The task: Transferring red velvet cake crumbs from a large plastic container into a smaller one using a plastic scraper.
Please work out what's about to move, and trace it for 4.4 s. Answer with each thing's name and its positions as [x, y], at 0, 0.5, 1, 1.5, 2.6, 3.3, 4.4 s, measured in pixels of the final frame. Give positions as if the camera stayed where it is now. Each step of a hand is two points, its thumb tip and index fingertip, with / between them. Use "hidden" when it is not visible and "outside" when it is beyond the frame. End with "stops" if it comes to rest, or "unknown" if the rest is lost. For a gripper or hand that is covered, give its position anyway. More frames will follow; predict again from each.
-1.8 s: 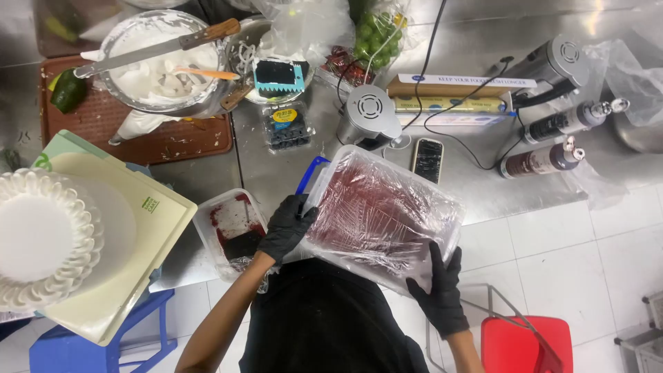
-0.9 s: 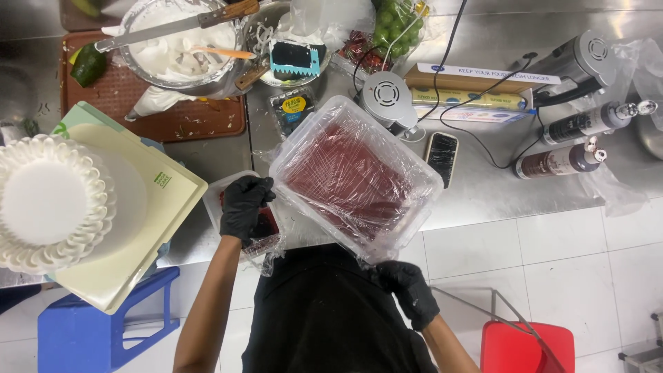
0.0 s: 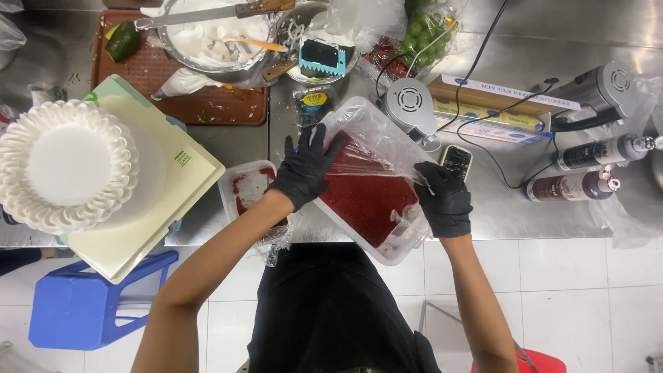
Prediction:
clear plastic wrap sheet: [381, 150] [395, 139] stops
left hand: [330, 183]/[345, 131] [332, 100]/[328, 99] [260, 185]/[239, 161] [256, 238]/[243, 225] [327, 212]/[288, 179] [326, 202]/[286, 175] [326, 202]/[290, 176]
right hand: [417, 185]/[415, 165] [467, 161]/[471, 149] [299, 225]/[287, 216] [249, 218]/[252, 215] [363, 152]/[357, 143] [355, 153]/[339, 145] [335, 154]/[332, 152]

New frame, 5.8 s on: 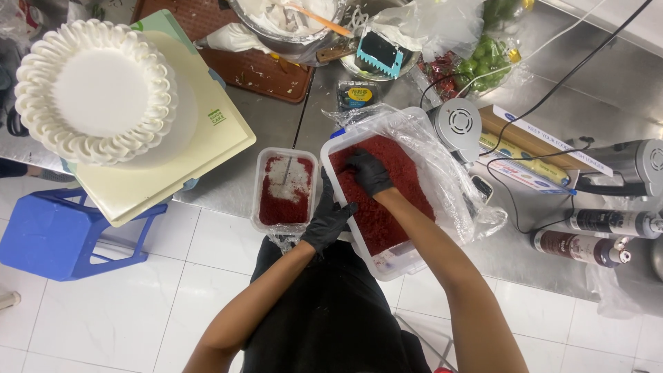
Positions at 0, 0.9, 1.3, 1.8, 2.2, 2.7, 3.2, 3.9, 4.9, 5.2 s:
black plastic scraper: hidden hidden hidden hidden hidden hidden hidden hidden [359, 213] [369, 191]
right hand: [356, 169]/[345, 164] [360, 195]/[355, 197] [361, 177]/[356, 172] [355, 168]/[352, 167] [364, 194]/[360, 192] [354, 163]/[348, 163] [346, 173]/[338, 172] [358, 199]/[353, 196] [364, 208]/[360, 206] [372, 193]/[367, 191]

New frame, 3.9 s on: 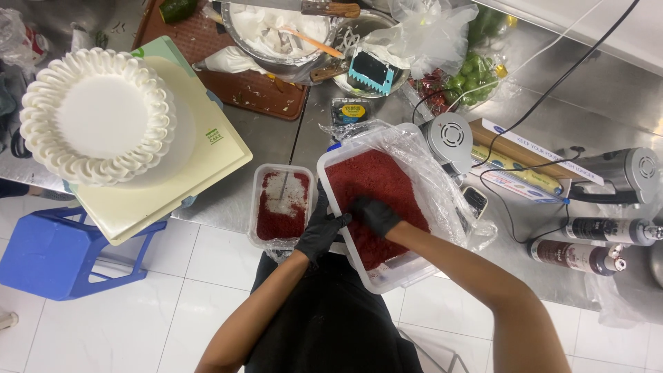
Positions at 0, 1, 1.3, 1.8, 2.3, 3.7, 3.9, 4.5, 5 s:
black plastic scraper: hidden [357, 222] [366, 200] [355, 181] [359, 209] [367, 209] [375, 210] [379, 196] [376, 205]
right hand: [355, 209]/[350, 206] [361, 217]/[358, 215] [368, 201]/[363, 200] [359, 182]/[352, 181] [358, 215]/[361, 214] [375, 216]/[372, 214] [385, 218]/[384, 220] [386, 213]/[370, 197] [379, 210]/[369, 203]

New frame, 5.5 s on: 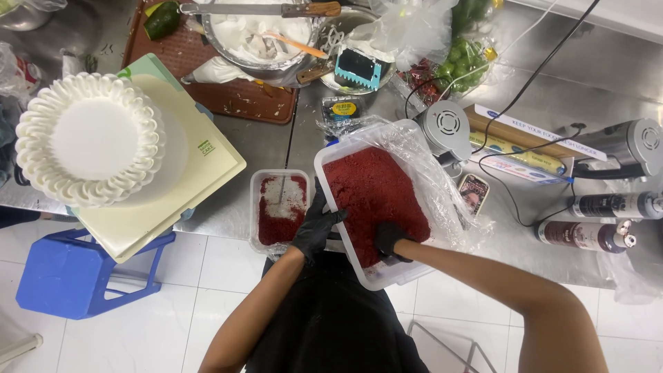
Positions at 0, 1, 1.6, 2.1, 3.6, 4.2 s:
small plastic container: [281, 210] [281, 210] [281, 218] [324, 206] [295, 221] [293, 218]
black plastic scraper: [379, 236] [365, 212] [384, 196] [371, 189] [349, 204] [363, 194]
left hand: [346, 214]/[321, 176] [290, 204]/[271, 182] [255, 241]/[253, 232] [295, 234]/[280, 208] [272, 253]/[262, 225] [268, 251]/[256, 219]
right hand: [377, 228]/[373, 231] [379, 212]/[373, 211] [401, 203]/[400, 198] [395, 198]/[380, 180] [357, 201]/[352, 202] [380, 202]/[376, 183]

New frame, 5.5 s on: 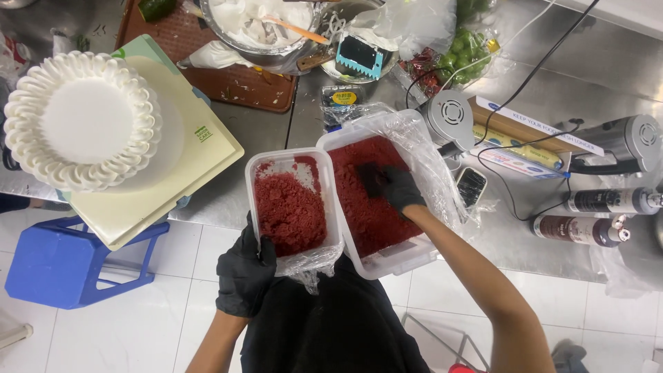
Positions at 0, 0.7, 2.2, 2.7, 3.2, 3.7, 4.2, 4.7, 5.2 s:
small plastic container: [293, 207] [291, 206] [303, 209] [300, 211] [299, 212] [299, 210] [299, 210] [305, 198] [365, 201]
black plastic scraper: [370, 179] [337, 184] [374, 196] [365, 202] [357, 219] [360, 229] [361, 225] [392, 184] [395, 179]
left hand: [268, 240]/[256, 210] [271, 239]/[256, 213] [276, 241]/[265, 211] [273, 244]/[264, 220] [271, 245]/[262, 216] [272, 246]/[260, 215] [273, 244]/[260, 212] [274, 230]/[261, 197] [330, 224]/[324, 185]
right hand: [379, 178]/[382, 168] [344, 178]/[338, 172] [375, 195]/[376, 193] [372, 218]/[353, 205] [354, 215]/[352, 221] [355, 220]/[356, 232] [363, 218]/[356, 218] [407, 188]/[396, 174] [413, 196]/[408, 163]

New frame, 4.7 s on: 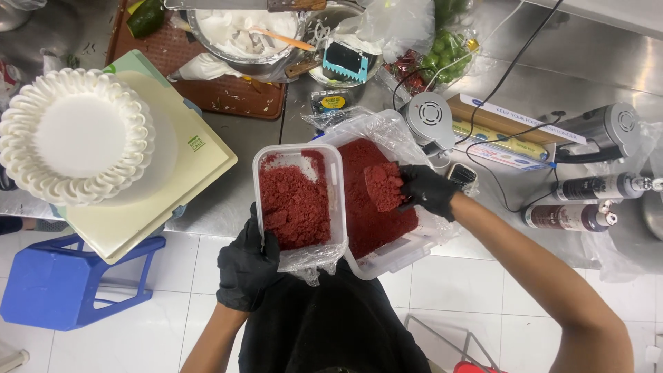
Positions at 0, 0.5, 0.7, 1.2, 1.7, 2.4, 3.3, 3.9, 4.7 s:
small plastic container: [299, 203] [358, 203] [339, 204] [309, 214] [311, 217] [311, 220] [285, 221] [283, 219] [340, 203]
black plastic scraper: [384, 186] [385, 180] [410, 175] [378, 198] [370, 205] [363, 207] [344, 222] [343, 206] [387, 168]
left hand: [270, 235]/[257, 203] [325, 227]/[317, 189] [306, 228]/[296, 192] [279, 241]/[267, 209] [278, 245]/[275, 220] [280, 245]/[277, 224] [257, 252]/[255, 235] [254, 253]/[252, 237] [306, 228]/[299, 198]
right hand: [400, 190]/[389, 177] [404, 196]/[397, 164] [430, 186]/[425, 162] [372, 196]/[374, 199] [371, 223]/[359, 198] [363, 220]/[356, 202] [346, 213]/[339, 219] [355, 200]/[351, 203] [417, 178]/[408, 151]

